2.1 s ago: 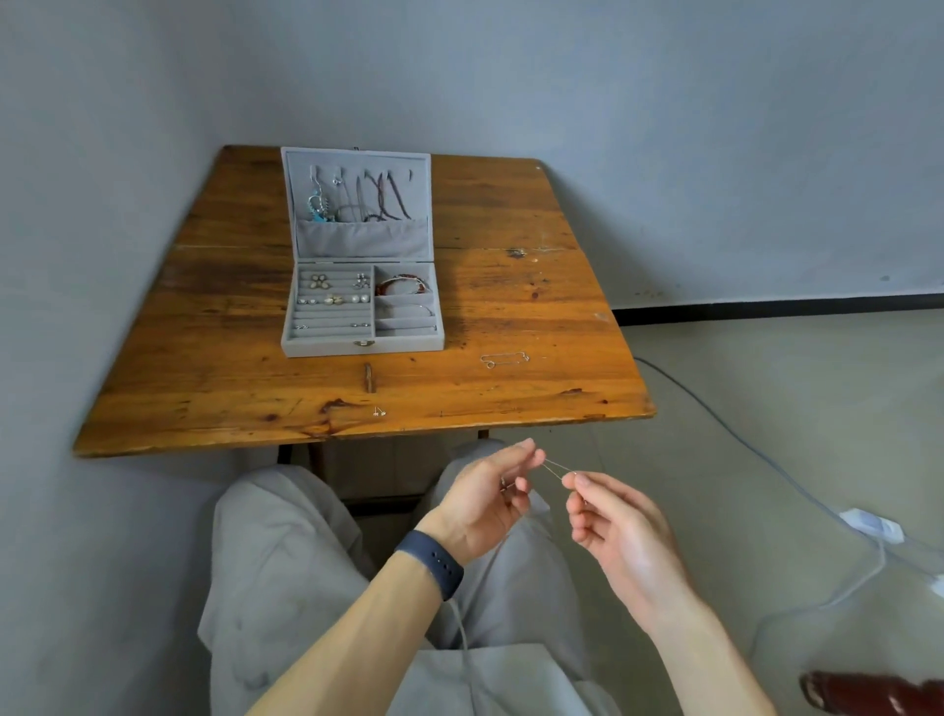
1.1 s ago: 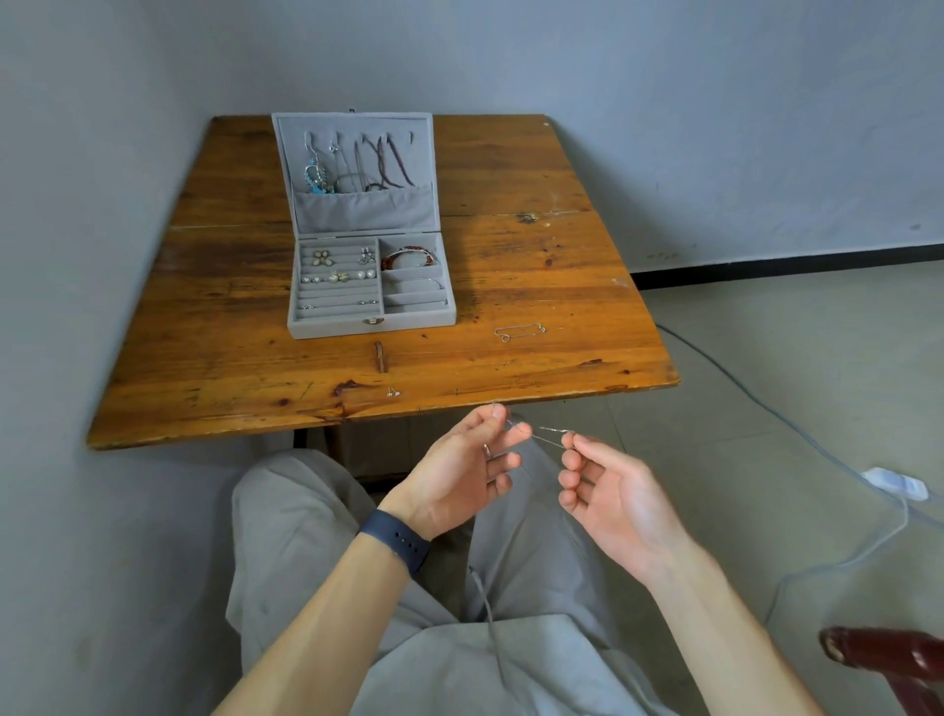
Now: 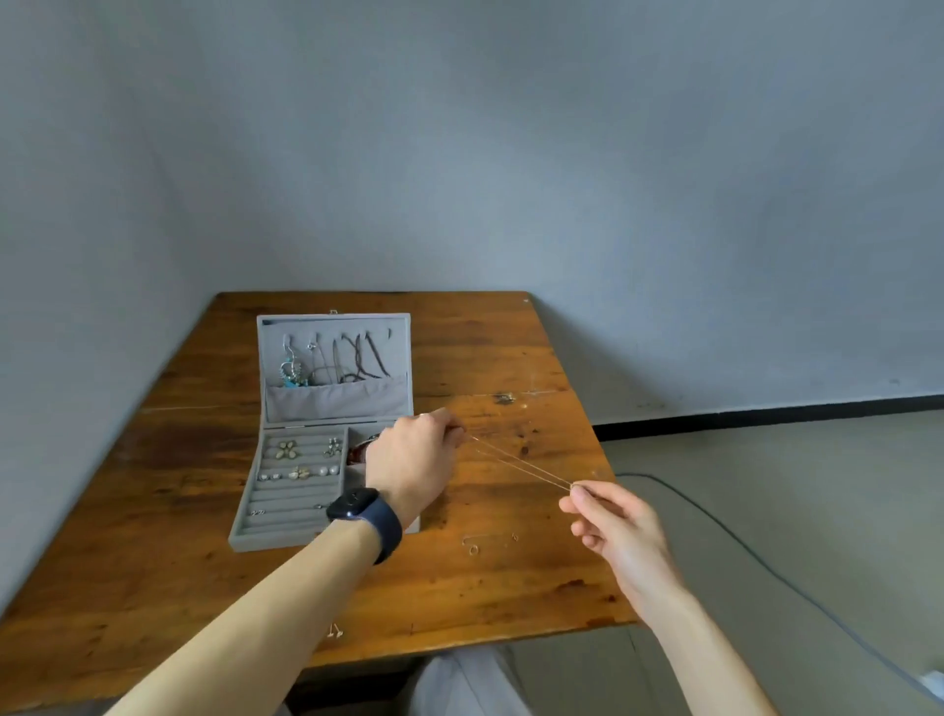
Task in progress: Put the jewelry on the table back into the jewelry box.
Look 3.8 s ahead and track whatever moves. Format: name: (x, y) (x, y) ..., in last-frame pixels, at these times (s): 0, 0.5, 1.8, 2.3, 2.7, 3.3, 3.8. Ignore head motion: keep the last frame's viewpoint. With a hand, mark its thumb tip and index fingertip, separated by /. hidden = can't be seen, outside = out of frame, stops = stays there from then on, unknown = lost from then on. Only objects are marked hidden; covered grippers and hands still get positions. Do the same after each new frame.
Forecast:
thin silver pendant necklace: (516, 462) (534, 374) (518, 358) stops
short silver chain bracelet: (491, 543) (491, 543) (491, 543) (491, 543) (491, 543) (491, 543) (456, 582)
left hand: (456, 422)/(459, 424) (485, 357)/(488, 363) (472, 349)/(470, 344) (474, 416)/(473, 377) (388, 563)/(392, 515) (281, 618)/(277, 570) (295, 609)/(285, 564)
right hand: (575, 492)/(570, 486) (581, 382)/(575, 380) (560, 360)/(558, 358) (539, 420)/(529, 406) (500, 585)/(490, 564) (470, 570)/(479, 549) (458, 568)/(455, 581)

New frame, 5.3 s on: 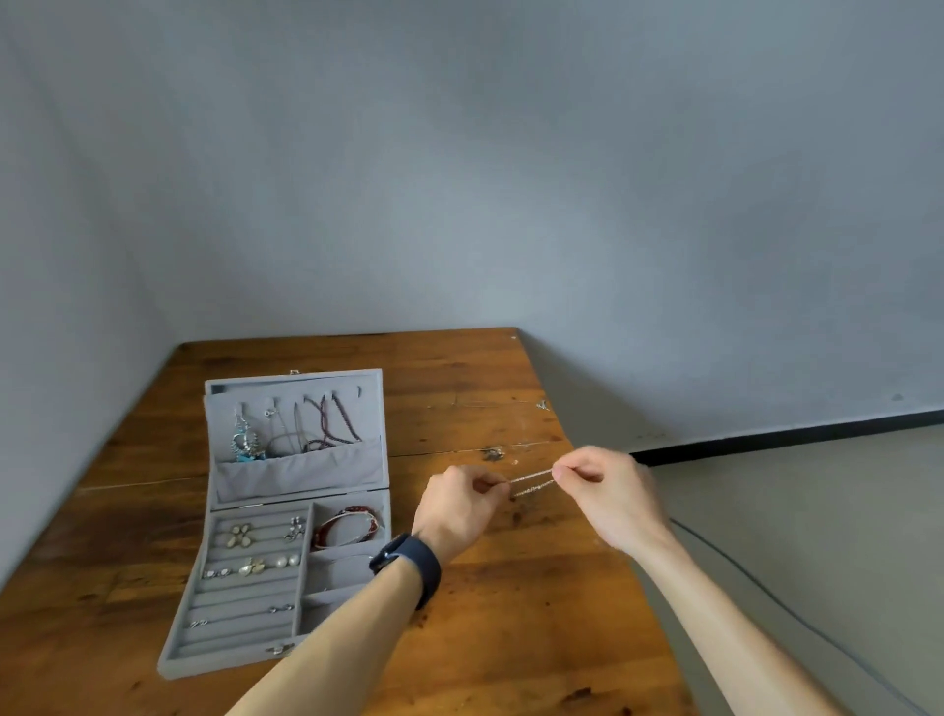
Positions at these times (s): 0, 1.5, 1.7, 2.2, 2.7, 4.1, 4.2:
short silver chain bracelet: (533, 483) (529, 420) stops
pair of small earrings: outside outside outside outside outside (571, 449) (562, 439)
left hand: (507, 482)/(510, 486) (447, 531)/(451, 512) (357, 624)/(366, 587) outside outside (538, 434)/(533, 438) (539, 427)/(533, 429)
right hand: (555, 468)/(551, 473) (514, 576)/(501, 558) (445, 695)/(428, 681) outside outside (575, 454)/(570, 455) (567, 440)/(562, 441)

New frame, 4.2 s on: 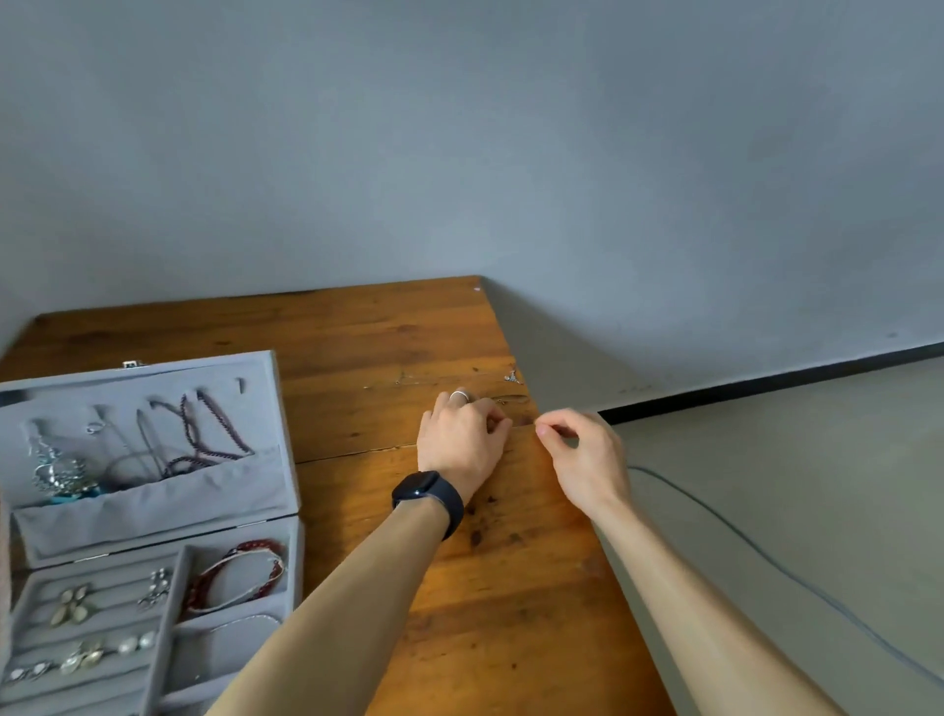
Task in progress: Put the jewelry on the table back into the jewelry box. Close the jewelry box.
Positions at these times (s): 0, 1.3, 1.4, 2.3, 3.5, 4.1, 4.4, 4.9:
pair of small earrings: (537, 427) (515, 427) stops
gray jewelry box: (155, 554) (155, 554) (155, 554) (172, 571) (102, 699) (124, 686) (130, 678) (113, 693)
left hand: (506, 411)/(500, 412) (250, 618)/(275, 578) (185, 637)/(211, 594) outside/(16, 414) outside outside outside/(20, 657) outside/(17, 656)
right hand: (543, 426)/(536, 428) (362, 659)/(358, 615) (316, 689)/(317, 636) (281, 571)/(299, 521) outside/(280, 607) outside/(297, 629) outside/(287, 630) outside/(270, 649)

